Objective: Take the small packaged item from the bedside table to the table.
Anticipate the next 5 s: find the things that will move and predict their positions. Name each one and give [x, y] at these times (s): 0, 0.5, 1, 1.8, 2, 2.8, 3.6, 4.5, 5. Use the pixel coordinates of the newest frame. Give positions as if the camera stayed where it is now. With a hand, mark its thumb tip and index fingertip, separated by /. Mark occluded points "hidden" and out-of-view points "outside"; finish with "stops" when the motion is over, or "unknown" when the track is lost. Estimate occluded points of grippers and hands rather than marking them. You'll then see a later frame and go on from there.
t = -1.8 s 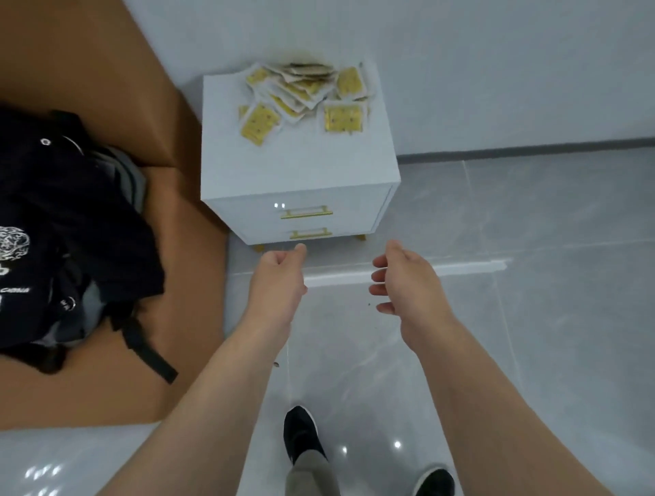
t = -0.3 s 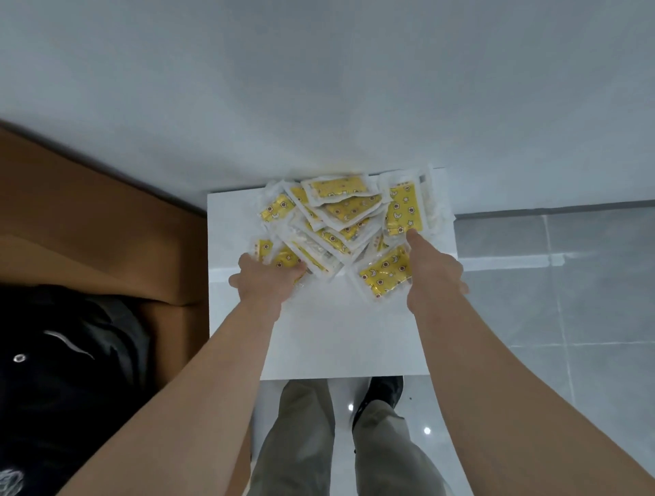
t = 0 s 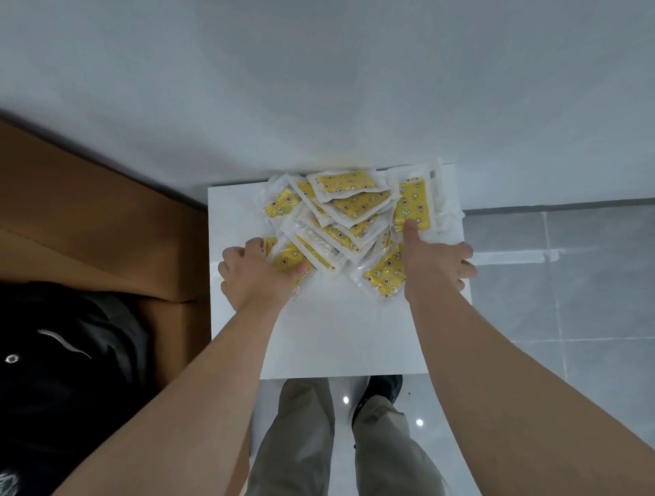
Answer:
bunch of yellow sachets: [290, 258] [281, 256] [251, 247] [272, 224] [268, 238] [188, 221] outside hidden hidden
bunch of yellow sachets: [411, 208] [412, 211] [396, 217] [372, 218] [382, 233] [373, 268] hidden hidden hidden
left hand: [308, 263]/[264, 244] [292, 244]/[280, 248] [258, 240]/[252, 240] [274, 206]/[250, 217] [274, 221]/[258, 233] [177, 202]/[180, 213] outside unknown
right hand: [412, 219]/[461, 250] [404, 223]/[430, 228] [398, 217]/[396, 225] [361, 212]/[373, 211] [372, 233]/[384, 230] [368, 283]/[390, 264] unknown

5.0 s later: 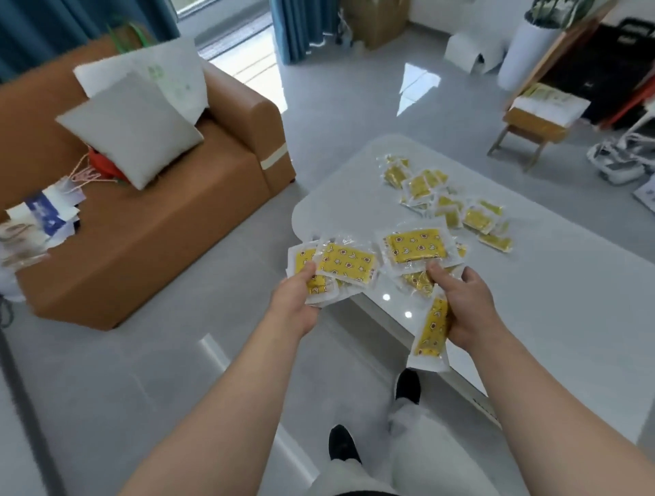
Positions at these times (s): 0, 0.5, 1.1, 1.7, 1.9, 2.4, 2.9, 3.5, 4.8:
bunch of yellow sachets: [330, 270] [406, 193] [404, 193] [408, 187] [410, 186] [412, 182] [412, 182] hidden hidden
bunch of yellow sachets: [422, 266] [478, 198] [456, 198] [452, 194] [452, 192] [452, 189] [452, 189] hidden hidden
left hand: [317, 265]/[321, 266] [404, 185]/[400, 192] [403, 188]/[399, 194] [404, 180]/[386, 186] [400, 179]/[384, 181] [402, 181]/[391, 173] [331, 198]/[317, 196] [173, 401]/[161, 405] outside
right hand: [426, 263]/[429, 263] [486, 188]/[492, 193] [459, 187]/[464, 196] [458, 190]/[476, 193] [458, 191]/[475, 190] [434, 183]/[448, 183] [368, 173]/[380, 172] [178, 346]/[188, 331] outside

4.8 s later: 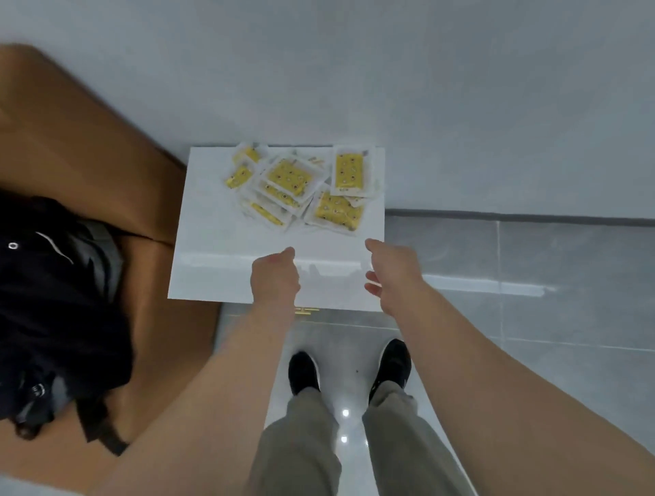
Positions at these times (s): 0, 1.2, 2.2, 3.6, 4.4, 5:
bunch of yellow sachets: [285, 184] [280, 179] [267, 183] [158, 87] outside hidden
bunch of yellow sachets: [346, 184] [346, 192] [338, 191] [345, 122] outside hidden
left hand: [291, 253]/[294, 262] [284, 182]/[270, 208] [279, 182]/[266, 194] [168, 79]/[173, 80] outside unknown
right hand: [366, 243]/[374, 252] [340, 186]/[357, 203] [336, 195]/[348, 197] [347, 120]/[361, 122] unknown

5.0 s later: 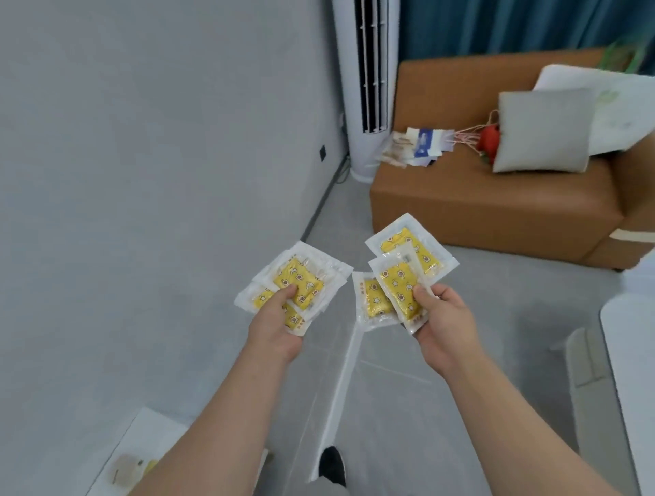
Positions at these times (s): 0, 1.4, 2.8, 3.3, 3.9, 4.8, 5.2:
bunch of yellow sachets: [294, 287] outside outside outside hidden hidden hidden
bunch of yellow sachets: [403, 276] outside outside outside hidden hidden hidden
left hand: [304, 288]/[300, 283] outside outside [625, 332]/[613, 325] [249, 392]/[243, 392] outside outside
right hand: [412, 290]/[415, 292] outside outside outside [301, 333]/[308, 331] [133, 457]/[144, 446] [125, 476]/[145, 445]

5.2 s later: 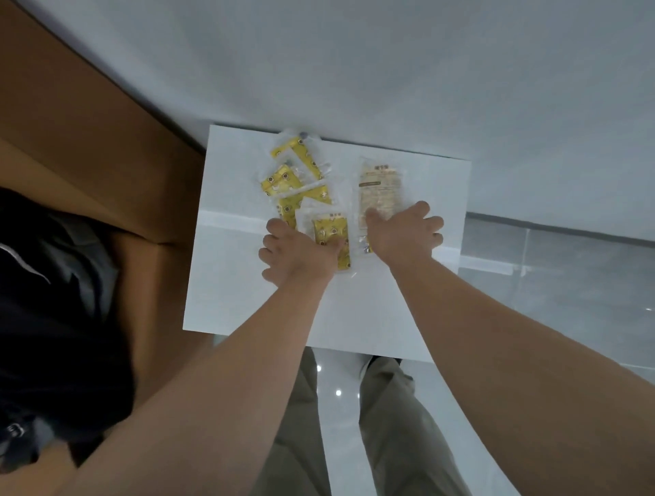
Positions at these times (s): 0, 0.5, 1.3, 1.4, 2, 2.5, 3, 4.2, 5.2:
small bunch of yellow sachets: [322, 233] [307, 213] [234, 198] [233, 192] [244, 195] [345, 150] hidden hidden outside
bunch of sachets with pale one on top: [380, 199] [379, 198] [306, 168] [305, 170] [304, 180] [493, 213] hidden hidden outside
left hand: [342, 237]/[282, 230] [319, 231]/[286, 200] [252, 197]/[238, 195] [248, 186]/[236, 184] [256, 184]/[252, 187] [385, 141]/[389, 155] unknown
right hand: [376, 210]/[416, 211] [373, 216]/[401, 211] [303, 185]/[315, 183] [298, 184]/[330, 177] [292, 195]/[317, 191] [453, 231]/[489, 201] unknown

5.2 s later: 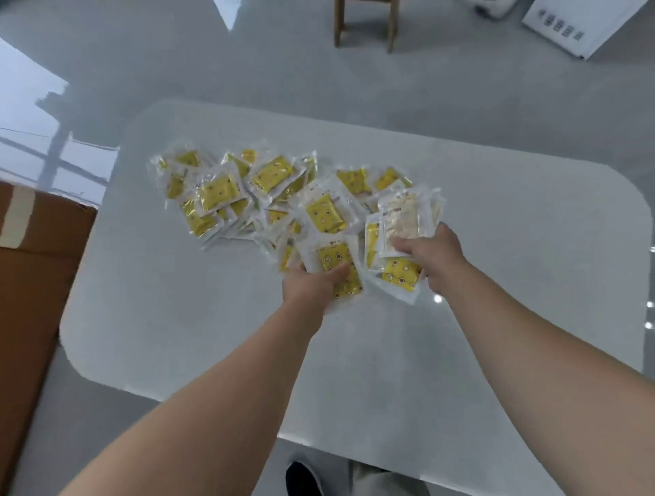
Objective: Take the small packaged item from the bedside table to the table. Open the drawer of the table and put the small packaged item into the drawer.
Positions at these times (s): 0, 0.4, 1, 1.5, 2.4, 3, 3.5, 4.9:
small bunch of yellow sachets: [334, 266] [351, 272] [346, 279] stops
bunch of sachets with pale one on top: [403, 237] [381, 226] [383, 237] stops
left hand: [350, 256]/[327, 262] [359, 271]/[335, 266] [382, 334]/[355, 320] outside outside outside outside [371, 129]/[373, 146]
right hand: [387, 243]/[408, 228] [379, 235]/[405, 216] [430, 279]/[427, 277] outside outside outside outside [352, 120]/[352, 138]

